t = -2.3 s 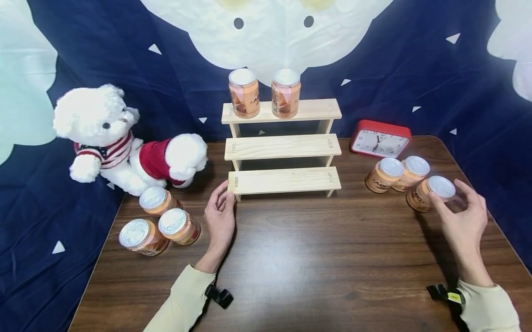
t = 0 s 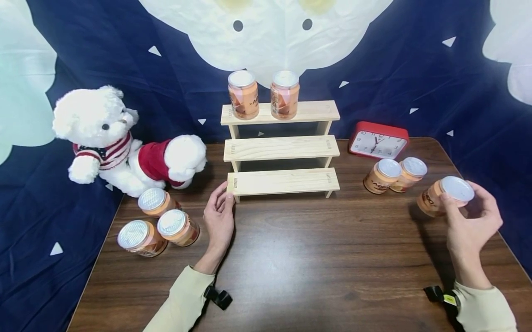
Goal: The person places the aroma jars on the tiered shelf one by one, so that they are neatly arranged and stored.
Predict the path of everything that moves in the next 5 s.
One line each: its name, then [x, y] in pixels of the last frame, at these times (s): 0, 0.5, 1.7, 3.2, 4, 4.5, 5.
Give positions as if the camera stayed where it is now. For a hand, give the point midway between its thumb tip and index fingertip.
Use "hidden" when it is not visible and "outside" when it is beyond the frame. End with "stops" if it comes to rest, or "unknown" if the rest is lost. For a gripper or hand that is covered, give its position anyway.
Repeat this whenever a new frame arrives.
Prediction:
orange can with silver lid: [444, 196] [435, 197] [394, 173] [357, 131] [344, 114] [336, 105] [332, 101]
right hand: [449, 189] [440, 187] [396, 163] [357, 113] [342, 97] [333, 87] [330, 83]

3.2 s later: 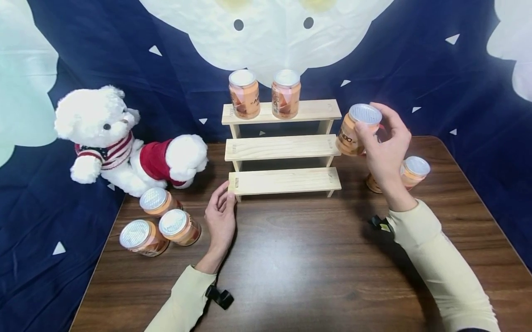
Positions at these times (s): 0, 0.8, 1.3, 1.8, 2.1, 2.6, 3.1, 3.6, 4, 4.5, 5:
orange can with silver lid: [358, 130] [346, 114] [338, 104] [334, 100] [331, 98] [329, 94] stops
right hand: [358, 112] [343, 96] [334, 86] [331, 82] [328, 82] [325, 78] [324, 79] [324, 80] [325, 80] [335, 87] [343, 107]

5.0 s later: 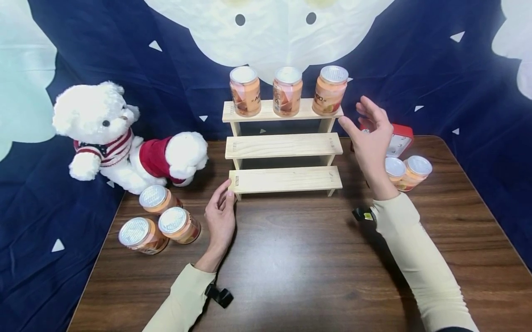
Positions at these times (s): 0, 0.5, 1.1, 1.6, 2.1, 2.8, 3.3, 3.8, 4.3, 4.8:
right hand: [345, 106] [353, 129] [365, 141] [387, 149] [399, 157] [399, 165] [407, 163] [415, 165] stops

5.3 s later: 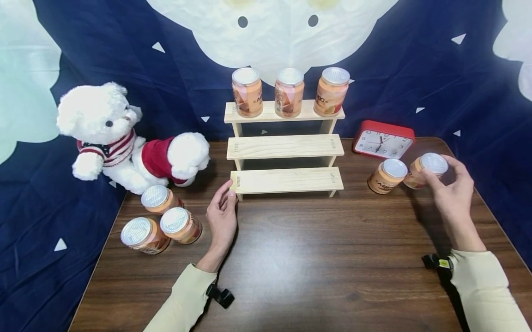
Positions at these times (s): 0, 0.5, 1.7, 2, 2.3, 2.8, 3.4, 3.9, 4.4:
orange can with silver lid: [426, 172] [441, 160] [377, 156] [364, 154] [354, 151] [342, 143] [331, 138] [329, 133] [328, 131]
right hand: [426, 163] [448, 150] [378, 145] [365, 142] [353, 138] [340, 130] [327, 124] [327, 121] [328, 120]

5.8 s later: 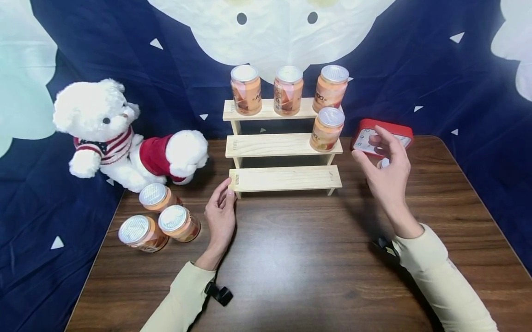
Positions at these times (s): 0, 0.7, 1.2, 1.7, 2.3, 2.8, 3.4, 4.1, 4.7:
orange can with silver lid: [382, 169] [382, 169] [382, 169] [382, 169] [385, 174] [385, 175] [385, 173] [375, 171] [353, 171]
right hand: [359, 138] [379, 149] [387, 156] [389, 163] [388, 167] [387, 168] [387, 167] [377, 164] [353, 161]

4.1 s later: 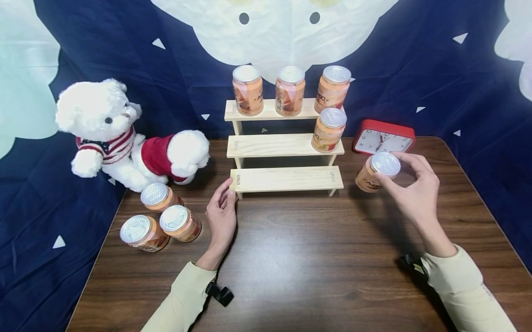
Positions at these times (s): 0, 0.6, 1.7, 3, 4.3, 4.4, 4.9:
orange can with silver lid: [377, 172] [356, 172] [316, 165] [291, 146] [288, 132] stops
right hand: [378, 164] [355, 162] [311, 156] [286, 137] [283, 119] stops

